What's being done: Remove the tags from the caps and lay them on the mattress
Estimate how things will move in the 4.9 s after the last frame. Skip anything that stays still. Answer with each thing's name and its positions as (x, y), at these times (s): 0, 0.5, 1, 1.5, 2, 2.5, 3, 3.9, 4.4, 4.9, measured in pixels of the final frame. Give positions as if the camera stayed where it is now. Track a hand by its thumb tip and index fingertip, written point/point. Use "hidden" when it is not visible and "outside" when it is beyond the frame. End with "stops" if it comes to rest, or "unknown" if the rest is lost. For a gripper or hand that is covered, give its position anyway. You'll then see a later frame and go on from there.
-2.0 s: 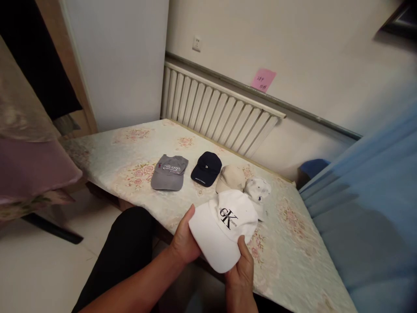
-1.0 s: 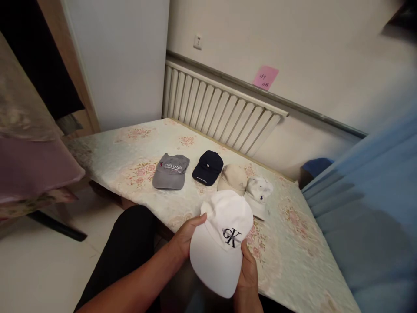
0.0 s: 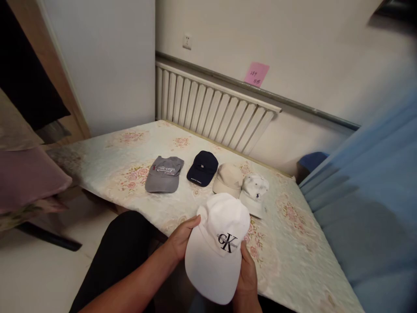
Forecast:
white CK baseball cap: (218, 243) (215, 232) (210, 229) (208, 229) (211, 244) (216, 252) (224, 256) (217, 253) (211, 234) (210, 233)
left hand: (204, 217)/(217, 222) (202, 213)/(207, 207) (195, 212)/(202, 204) (196, 217)/(207, 214) (197, 220)/(215, 232) (201, 224)/(218, 239) (205, 227)/(222, 243) (201, 222)/(221, 236) (197, 219)/(206, 212) (194, 214)/(204, 210)
right hand: (239, 236)/(223, 233) (234, 244)/(226, 236) (229, 250)/(227, 239) (228, 250)/(227, 238) (233, 250)/(223, 241) (243, 250)/(235, 241) (260, 248)/(251, 236) (242, 250)/(223, 248) (230, 250)/(224, 240) (229, 256)/(225, 244)

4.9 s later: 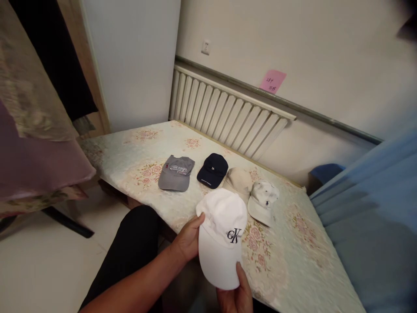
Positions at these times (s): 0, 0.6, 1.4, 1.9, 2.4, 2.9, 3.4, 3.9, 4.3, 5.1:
white CK baseball cap: (222, 235) (221, 231) (230, 226) (237, 226) (246, 227) (247, 231) (246, 231) (247, 232) (247, 234) (250, 235)
left hand: (208, 213)/(217, 211) (211, 214)/(217, 208) (210, 212)/(215, 205) (215, 215)/(221, 210) (228, 228)/(232, 228) (232, 236)/(232, 237) (226, 239)/(223, 241) (225, 238)/(224, 245) (226, 242)/(225, 248) (224, 244)/(221, 248)
right hand: (240, 260)/(235, 247) (236, 263)/(240, 248) (254, 260)/(254, 251) (263, 257)/(257, 249) (274, 241)/(270, 233) (226, 248)/(228, 236) (228, 244)/(226, 239) (231, 244)/(229, 241) (231, 246)/(230, 242) (228, 248)/(228, 247)

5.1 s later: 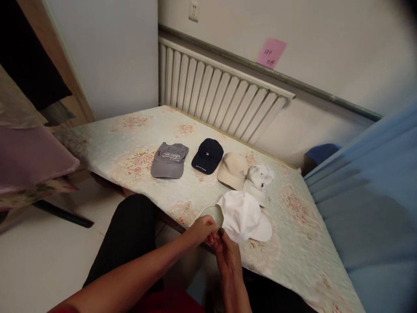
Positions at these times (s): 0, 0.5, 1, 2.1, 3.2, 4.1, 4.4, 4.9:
left hand: (218, 227)/(215, 230) (201, 222)/(202, 223) (204, 225)/(203, 228) (224, 232)/(225, 234) (223, 235)/(227, 234) (228, 242)/(231, 236) (227, 240)/(232, 236) (232, 235)/(233, 237)
right hand: (221, 230)/(221, 229) (222, 231)/(224, 230) (222, 232)/(225, 231) (234, 236)/(235, 236) (232, 234)/(231, 237) (229, 235)/(231, 229) (229, 234)/(230, 231) (227, 236)/(227, 234)

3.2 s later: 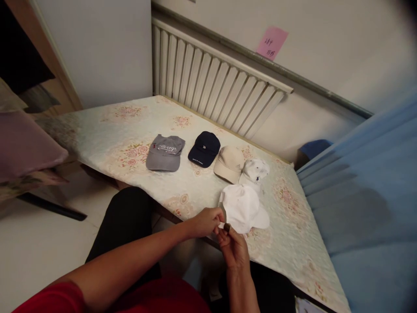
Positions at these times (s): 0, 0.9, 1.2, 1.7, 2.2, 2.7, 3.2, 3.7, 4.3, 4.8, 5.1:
white CK baseball cap: (243, 209) (242, 208) (242, 207) (242, 207) (243, 207) (243, 207) (245, 208) (252, 209) (251, 206) (253, 208) (252, 213)
left hand: (219, 225)/(223, 224) (224, 232)/(227, 226) (223, 230)/(228, 227) (228, 226)/(229, 228) (233, 225)/(232, 228) (236, 226)/(232, 218) (231, 217)/(229, 210) (229, 198)/(239, 210) (231, 196)/(235, 197) (228, 196)/(237, 196) (231, 204)/(241, 204)
right hand: (228, 224)/(227, 227) (225, 225)/(227, 220) (225, 225)/(226, 222) (223, 226)/(223, 225) (224, 226)/(222, 226) (226, 227)/(227, 224) (232, 227)/(233, 227) (244, 231)/(243, 227) (261, 233)/(261, 223) (269, 236)/(271, 222) (272, 234)/(267, 222)

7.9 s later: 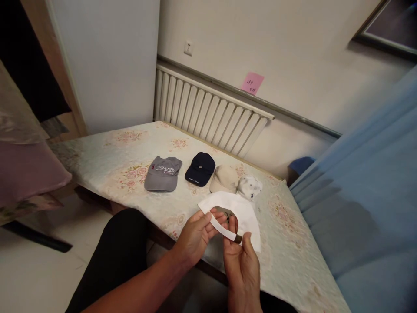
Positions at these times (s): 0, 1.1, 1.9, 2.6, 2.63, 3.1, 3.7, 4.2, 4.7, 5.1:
white CK baseball cap: (232, 217) (231, 216) (239, 216) (227, 211) (226, 211) (224, 211) (232, 218) (238, 227) (230, 225) (227, 225)
left hand: (214, 214)/(216, 210) (223, 224)/(221, 228) (214, 199)/(223, 200) (201, 197)/(209, 191) (200, 197)/(209, 191) (201, 200)/(211, 194) (212, 206)/(221, 201) (228, 226)/(235, 214) (213, 208)/(222, 205) (218, 217)/(225, 212)
right hand: (246, 227)/(242, 220) (244, 229)/(239, 221) (247, 231)/(241, 223) (255, 230)/(250, 219) (254, 230)/(250, 219) (252, 228)/(247, 218) (257, 238)/(244, 220) (243, 235)/(245, 225) (243, 240)/(245, 230) (245, 237)/(246, 226)

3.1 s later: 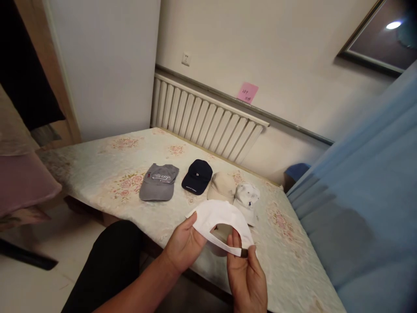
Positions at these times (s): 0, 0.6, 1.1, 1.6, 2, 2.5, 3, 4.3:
white CK baseball cap: (222, 223) (230, 231) (237, 241) (228, 238) (225, 238) (227, 236) (230, 240) (235, 242)
left hand: (199, 212)/(208, 205) (209, 219)/(219, 212) (226, 240)/(234, 226) (210, 221)/(220, 216) (216, 230)/(223, 223) (209, 222)/(216, 217) (217, 231)/(225, 223) (204, 220)/(216, 220)
right hand: (251, 241)/(246, 230) (257, 253)/(243, 233) (242, 250)/(244, 238) (242, 255)/(243, 242) (244, 251)/(245, 239) (250, 252)/(251, 238) (240, 251)/(240, 242) (251, 250)/(248, 238)

